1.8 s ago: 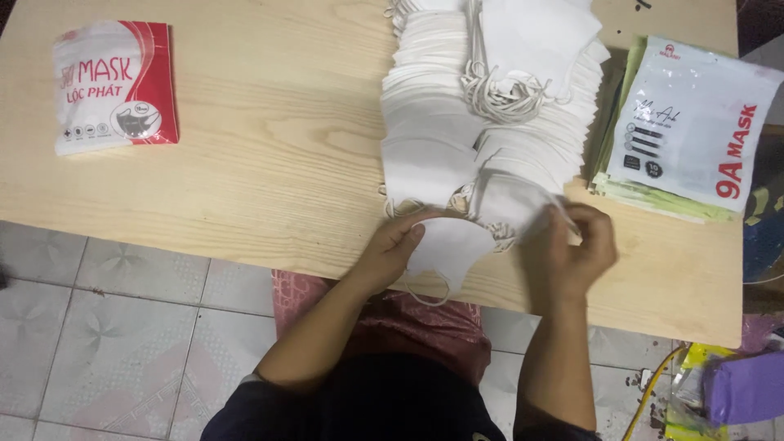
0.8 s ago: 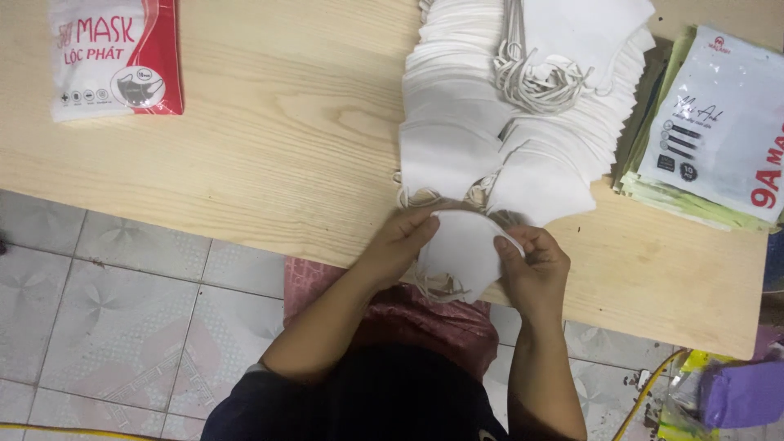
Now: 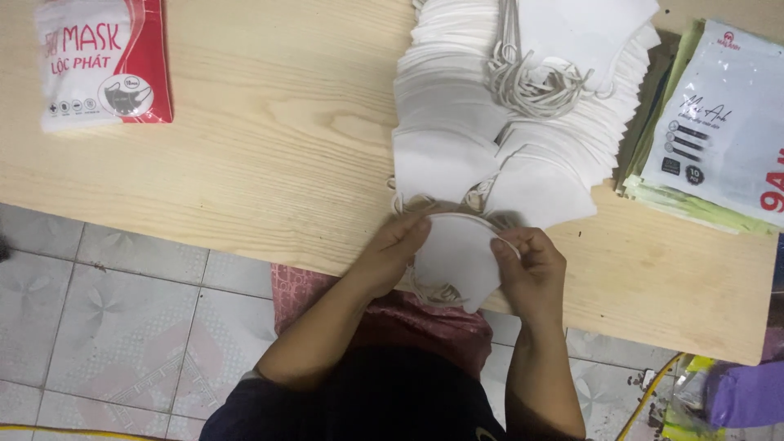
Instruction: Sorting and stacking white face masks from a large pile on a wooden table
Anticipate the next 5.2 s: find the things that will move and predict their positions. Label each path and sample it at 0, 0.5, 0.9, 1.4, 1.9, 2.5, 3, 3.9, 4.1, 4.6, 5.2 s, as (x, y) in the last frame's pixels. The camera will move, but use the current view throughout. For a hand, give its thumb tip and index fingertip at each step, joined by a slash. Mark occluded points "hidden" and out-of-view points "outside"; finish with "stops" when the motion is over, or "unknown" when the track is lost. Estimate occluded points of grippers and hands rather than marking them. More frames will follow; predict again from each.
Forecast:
small stack of white masks: (453, 257) (457, 253) (458, 253) (456, 255) (455, 254) (461, 251) (460, 250) (461, 251) (443, 248) (452, 248) (400, 244)
white face mask: (539, 191) (530, 191) (529, 192) (546, 201) (465, 258) hidden hidden hidden hidden hidden hidden
white face mask: hidden hidden hidden hidden (539, 188) (538, 191) (567, 201) (473, 255) (488, 243) (459, 251) hidden
left hand: (429, 211)/(455, 209) (430, 225)/(445, 221) (429, 222)/(446, 214) (431, 225)/(451, 210) (424, 208)/(449, 196) (429, 214)/(449, 204) (431, 222)/(449, 211) (427, 207)/(455, 205) (420, 204)/(445, 198) (413, 216)/(434, 205) (367, 225)/(383, 215)
right hand: (496, 241)/(501, 238) (542, 205)/(585, 179) (554, 204)/(589, 190) (600, 213)/(605, 211) (499, 244)/(505, 241) (553, 206)/(604, 185) (613, 220)/(629, 222) (510, 243)/(523, 237) (540, 237)/(551, 234) (496, 237)/(504, 237) (456, 169)/(483, 154)

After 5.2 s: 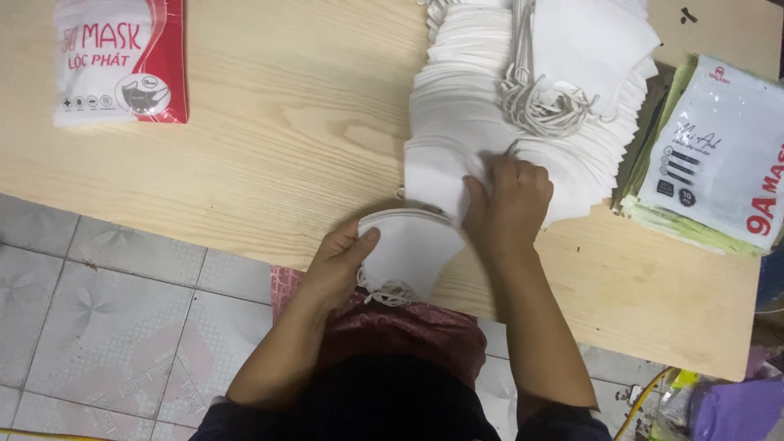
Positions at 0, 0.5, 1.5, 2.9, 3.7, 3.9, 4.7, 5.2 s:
small stack of white masks: (405, 251) (415, 251) (440, 228) (432, 230) (449, 229) (450, 228) (448, 204) (434, 212)
white face mask: (441, 176) (526, 193) (461, 233) hidden hidden hidden hidden hidden
white face mask: hidden hidden (548, 184) (478, 249) hidden hidden hidden hidden
white face mask: hidden hidden hidden hidden (531, 182) (527, 187) (556, 189) (487, 222)
left hand: (374, 231)/(390, 222) (386, 232)/(402, 222) (415, 194)/(435, 185) (418, 199)/(438, 188) (422, 207)/(430, 177) (423, 214)/(439, 202) (426, 191)/(440, 185) (420, 171)/(444, 175)
right hand: (463, 181)/(489, 167) (558, 203)/(582, 189) (496, 218)/(503, 215) (498, 244)/(514, 222) (549, 199)/(587, 178) (558, 194)/(576, 200) (601, 197)/(605, 203) (534, 211)/(547, 200)

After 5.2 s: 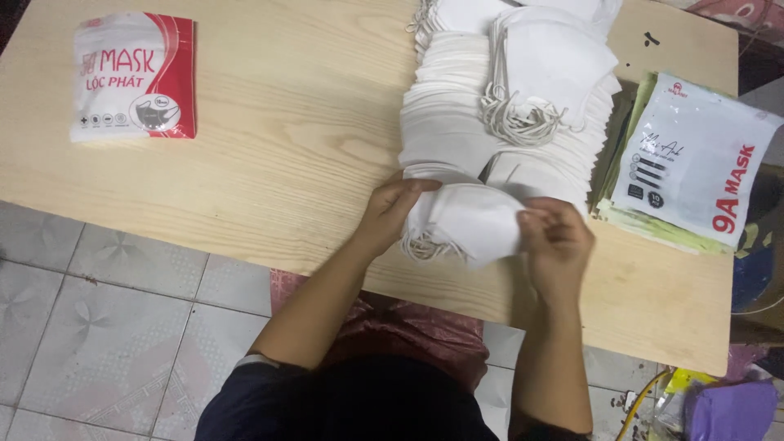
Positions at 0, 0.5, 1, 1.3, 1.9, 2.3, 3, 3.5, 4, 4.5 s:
small stack of white masks: (429, 214) (433, 214) (446, 217) (458, 213) (444, 222) (439, 203) (460, 194) (453, 232) (460, 247) (434, 238)
white face mask: (478, 223) (487, 201) (453, 217) hidden hidden hidden hidden hidden hidden hidden
white face mask: hidden hidden hidden hidden (445, 143) (532, 170) (470, 194) hidden hidden hidden
white face mask: hidden hidden hidden hidden hidden hidden hidden (539, 213) (479, 251) hidden
left hand: (415, 177)/(437, 180) (422, 180)/(433, 197) (430, 188)/(439, 189) (431, 182)/(443, 178) (420, 202)/(430, 198) (418, 179)/(428, 176) (440, 175)/(446, 164) (419, 217)/(430, 208) (429, 215)/(446, 202) (401, 218)/(411, 206)
right hand: (520, 211)/(531, 201) (541, 209)/(540, 201) (490, 197)/(483, 184) (547, 203)/(556, 192) (464, 160)/(471, 133) (563, 177)/(574, 173) (509, 181)/(525, 167) (572, 221)/(590, 222) (513, 244)/(521, 245) (487, 195)/(507, 183)

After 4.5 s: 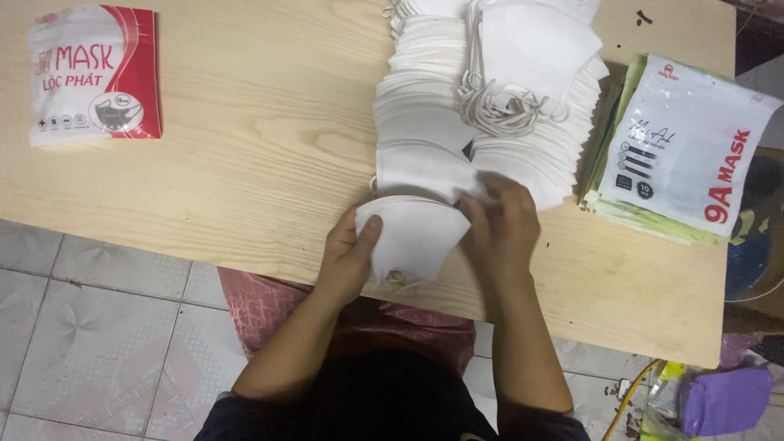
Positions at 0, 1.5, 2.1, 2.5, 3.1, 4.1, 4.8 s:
small stack of white masks: (410, 236) (381, 222) (377, 219) (411, 226) (387, 219) (395, 222) (421, 232)
white face mask: hidden (429, 166) (479, 175) (439, 230) hidden hidden hidden
white face mask: hidden hidden hidden (425, 164) (431, 165) (498, 236) (436, 234)
left hand: (374, 217)/(386, 203) (340, 203)/(346, 186) (337, 199)/(343, 186) (372, 195)/(392, 187) (352, 198)/(358, 185) (362, 192)/(372, 182) (390, 201)/(406, 195)
right hand: (464, 191)/(484, 179) (449, 191)/(476, 175) (537, 186)/(537, 187) (488, 217)/(498, 216) (459, 180)/(489, 163) (541, 217)/(552, 208) (487, 221)/(489, 220)

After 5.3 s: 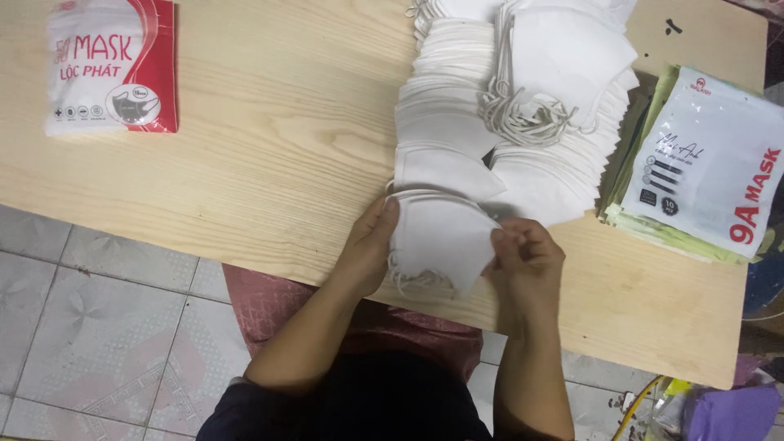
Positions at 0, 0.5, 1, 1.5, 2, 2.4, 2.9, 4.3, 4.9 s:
small stack of white masks: (435, 235) (410, 226) (407, 227) (399, 227) (367, 215) (410, 227) (390, 224) (432, 224) (423, 254)
white face mask: (447, 172) (447, 171) (503, 220) (406, 227) hidden hidden hidden hidden hidden
white face mask: hidden hidden hidden (447, 167) (467, 183) (482, 234) (396, 228) hidden hidden
white face mask: hidden hidden hidden hidden hidden hidden hidden (542, 197) (576, 199)
left hand: (391, 203)/(411, 197) (377, 212)/(357, 171) (388, 225)/(398, 215) (361, 207)/(369, 198) (324, 197)/(331, 184) (385, 206)/(401, 203) (350, 204)/(357, 194) (394, 196)/(403, 190) (377, 223)/(392, 215)
right hand: (496, 232)/(499, 229) (470, 197)/(502, 170) (559, 210)/(567, 211) (485, 192)/(498, 190) (496, 187)/(512, 187) (515, 214)/(529, 212) (474, 182)/(495, 186) (572, 198)/(584, 192) (629, 216)/(637, 214)

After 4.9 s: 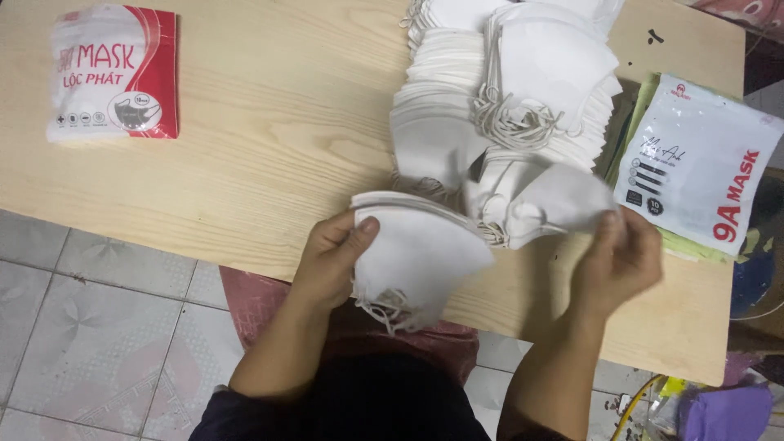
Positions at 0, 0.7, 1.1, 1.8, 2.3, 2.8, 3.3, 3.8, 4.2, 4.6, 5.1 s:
small stack of white masks: (416, 254) (436, 236) (342, 189) (355, 202) (400, 212) (427, 207) (428, 215) stops
white face mask: (564, 200) (451, 243) hidden hidden hidden hidden hidden hidden hidden hidden hidden
white face mask: hidden hidden (434, 235) (420, 274) (470, 282) (452, 219) (438, 226) hidden hidden hidden hidden
white face mask: hidden (536, 200) (536, 200) (536, 200) (536, 200) (536, 200) (536, 200) (523, 206) (542, 216) (530, 208) (518, 247)
left hand: (372, 224)/(387, 216) (406, 220)/(423, 223) (290, 171)/(305, 163) (308, 184)/(320, 173) (368, 193)/(374, 181) (409, 186)/(419, 170) (410, 206)/(427, 193) (397, 197)/(412, 181) (403, 194)/(416, 181) stops
right hand: (614, 215)/(621, 213) (483, 230)/(493, 218) (451, 256)/(449, 247) (408, 272)/(387, 238) (458, 292)/(453, 281) (472, 202)/(488, 200) (459, 212)/(475, 209) (541, 198)/(565, 206) (580, 219)/(601, 229) (566, 200)/(576, 202) (570, 223)/(579, 216)

